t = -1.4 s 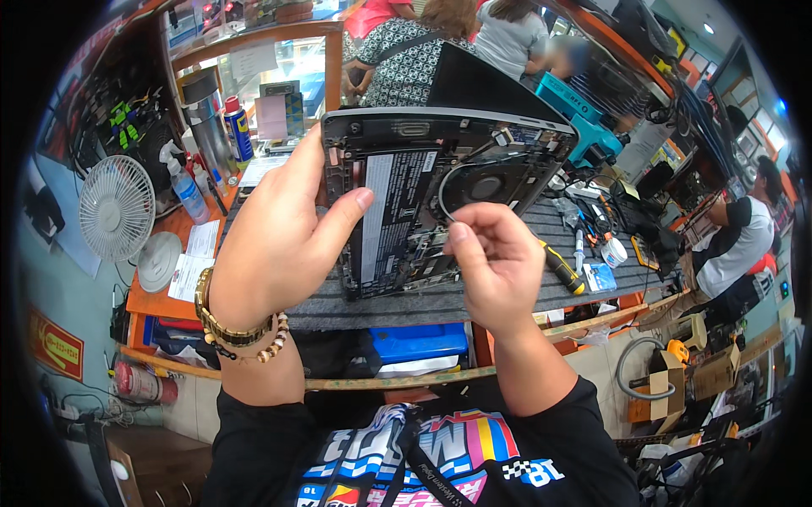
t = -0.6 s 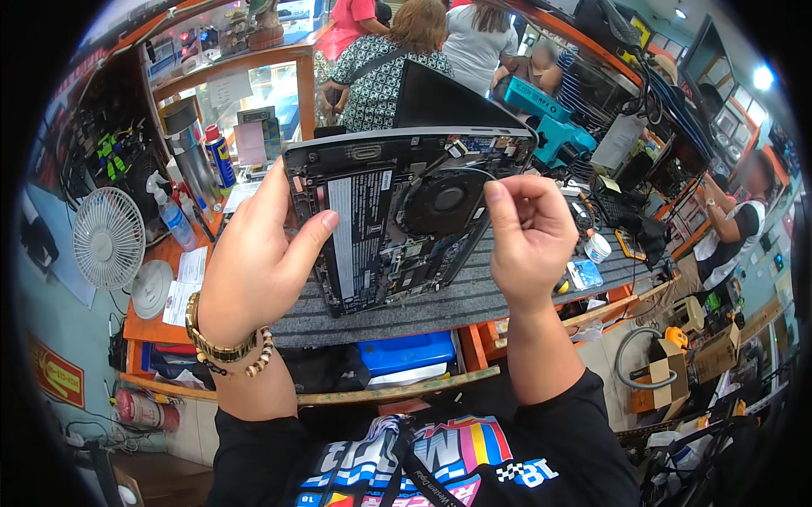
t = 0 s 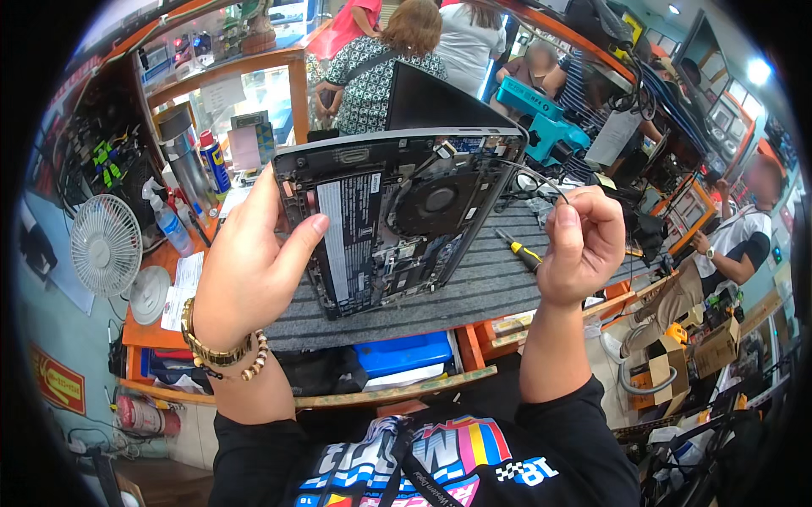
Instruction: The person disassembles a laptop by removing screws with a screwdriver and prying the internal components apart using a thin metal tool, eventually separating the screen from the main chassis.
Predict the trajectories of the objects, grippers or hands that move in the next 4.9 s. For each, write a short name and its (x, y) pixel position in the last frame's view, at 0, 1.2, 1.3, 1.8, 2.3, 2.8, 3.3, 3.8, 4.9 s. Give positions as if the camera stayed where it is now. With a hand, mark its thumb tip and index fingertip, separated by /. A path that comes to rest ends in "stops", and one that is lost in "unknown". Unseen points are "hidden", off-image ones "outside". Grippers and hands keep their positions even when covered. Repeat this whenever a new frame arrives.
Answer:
laptop with bottom cover removed: (391, 215) (393, 218) (392, 219) (390, 217) (390, 217) (398, 220) (399, 217) (396, 215) (408, 215)
thin metal tweezers: hidden hidden hidden hidden hidden (530, 176) (522, 172) (526, 172) (646, 234)
thin laptop antenna cable: (520, 167) (540, 224) (558, 212) (578, 199) (458, 214) stops
left hand: (319, 217)/(308, 178) (308, 214)/(296, 168) (307, 215)/(293, 171) (307, 215)/(294, 177) (307, 215)/(297, 169) (324, 193)/(302, 127) (333, 195)/(310, 128) (315, 183)/(306, 128) (371, 160)/(362, 117)
right hand: (565, 201)/(573, 201) (564, 265)/(571, 267) (580, 258)/(586, 262) (602, 223)/(602, 227) (557, 212)/(551, 198) (526, 190)/(526, 171) (531, 190)/(529, 178) (535, 187)/(533, 184) (636, 210)/(617, 156)

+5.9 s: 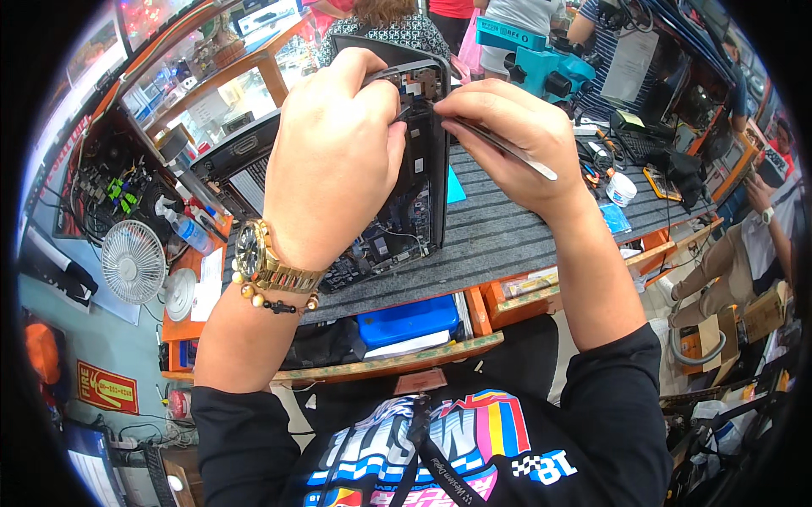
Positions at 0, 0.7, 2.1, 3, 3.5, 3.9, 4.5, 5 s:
laptop with bottom cover removed: (387, 196) (366, 217) (339, 183) (379, 163) (383, 200) (393, 217) (396, 222) (397, 224)
thin metal tweezers: (501, 146) (514, 130) (510, 230) stops
thin laptop antenna cable: (403, 234) (408, 243) (482, 247) stops
left hand: (396, 123)/(388, 107) (409, 106)/(401, 84) (278, 236)/(258, 203) (345, 161)/(335, 138) (385, 160)/(379, 135) (407, 177)/(390, 156) (407, 181)/(403, 156) (402, 180)/(392, 159)
right hand: (453, 126)/(447, 105) (455, 113)/(451, 98) (461, 160)/(444, 153) (475, 170)/(435, 150) (457, 217)/(416, 202) (434, 257)/(413, 257) (447, 272)/(428, 279) (485, 303)/(480, 308)

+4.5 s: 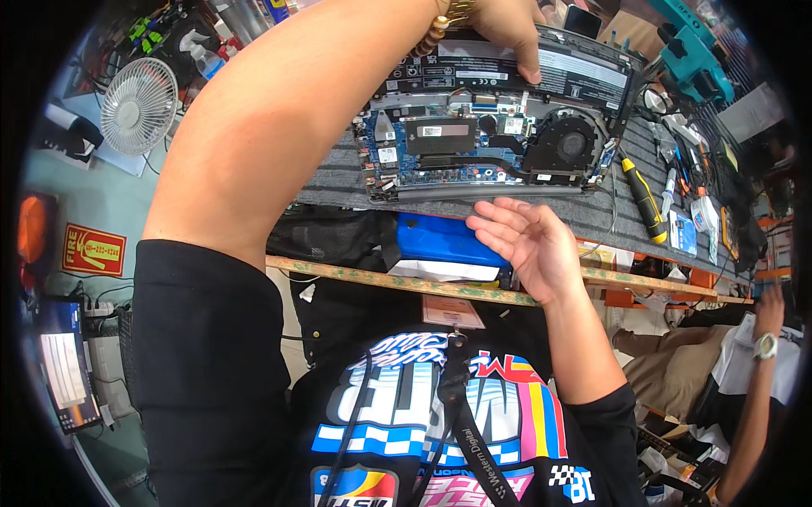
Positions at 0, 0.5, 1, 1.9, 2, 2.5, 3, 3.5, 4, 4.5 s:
laptop with bottom cover removed: (495, 120) (496, 123) (500, 123) (509, 129) (520, 133) (527, 137) (535, 139) (529, 141) (506, 128) (525, 140)
thin laptop antenna cable: (602, 203) (602, 203) (597, 223) (599, 231) (599, 231) (593, 229) (591, 230) (585, 229) (587, 228) (592, 229)
left hand: (532, 80)/(527, 52) (526, 76)/(516, 49) (533, 79)/(521, 52) (545, 84)/(530, 53) (562, 96)/(548, 62) (572, 101)/(557, 67) (583, 113)/(563, 74) (575, 104)/(547, 68) (549, 88)/(534, 54) (582, 120)/(562, 79)
right hand: (526, 204)/(496, 201) (569, 266)/(560, 267) (592, 201)/(593, 185) (593, 200)/(592, 188) (593, 200)/(591, 187) (596, 197)/(593, 184) (600, 194)/(603, 189) (597, 193)/(601, 188) stops

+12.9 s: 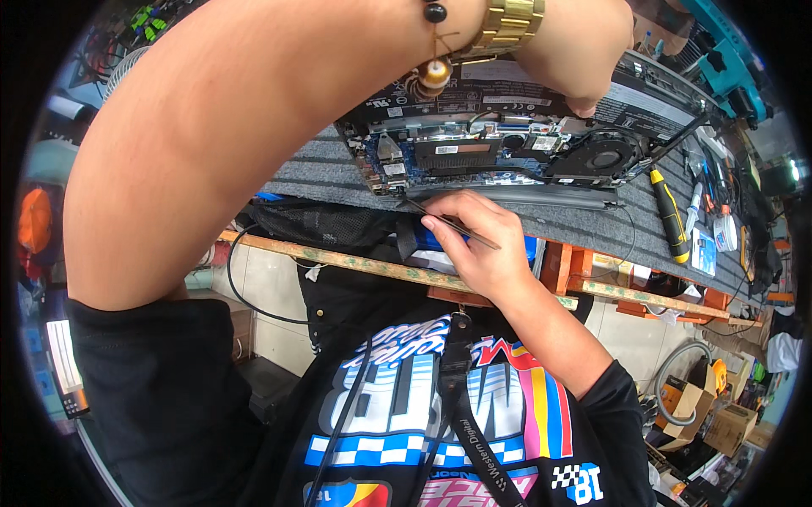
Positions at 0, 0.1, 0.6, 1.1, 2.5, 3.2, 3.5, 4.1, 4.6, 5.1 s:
laptop with bottom cover removed: hidden (513, 130) (512, 131) (518, 136) (507, 120) (519, 129) (521, 132) (519, 139) (522, 96) (510, 69)
thin metal tweezers: (450, 223) (450, 223) (465, 224) (658, 290) hidden hidden hidden hidden (657, 240) (657, 240)
right hand: (429, 223)/(434, 214) (429, 223)/(434, 214) (437, 221)/(443, 213) (656, 269)/(642, 289) (638, 144)/(665, 113) (649, 165)/(687, 127) (650, 171)/(686, 135) (654, 187)/(694, 155) (661, 160)/(692, 138) (665, 135)/(680, 105)

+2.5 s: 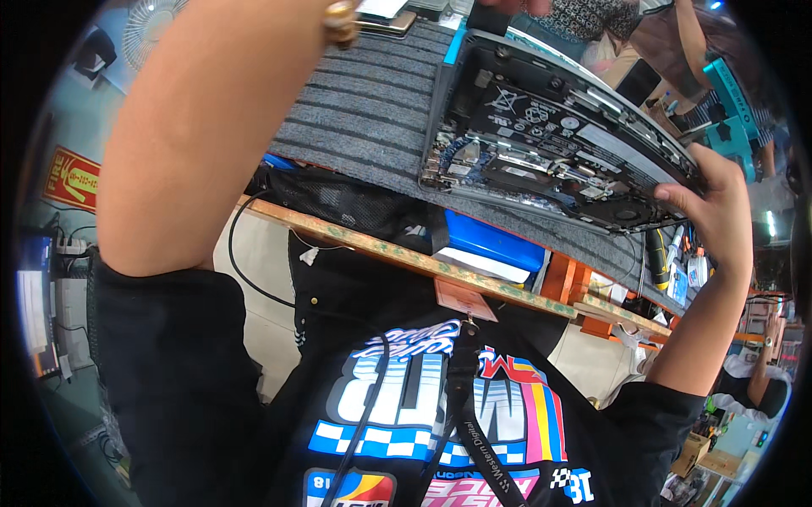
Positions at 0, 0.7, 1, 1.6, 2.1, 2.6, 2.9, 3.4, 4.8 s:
laptop with bottom cover removed: (552, 146) (557, 155) (560, 159) (557, 164) (567, 128) (568, 103) (572, 99) (663, 149) (702, 170)
left hand: (630, 8)/(550, 12) (461, 65)/(435, 86) (467, 77)/(431, 93) (462, 69)/(456, 79) (446, 42)/(446, 53) (425, 0)/(431, 9) outside outside (711, 29)/(690, 8)
right hand: (657, 192)/(682, 173) (661, 210)/(695, 187) (661, 215)/(693, 192) (663, 228)/(697, 209) (673, 208)/(698, 197) (681, 191)/(696, 170) (691, 173)/(702, 146) (701, 216)/(709, 198) (685, 233)/(693, 215)

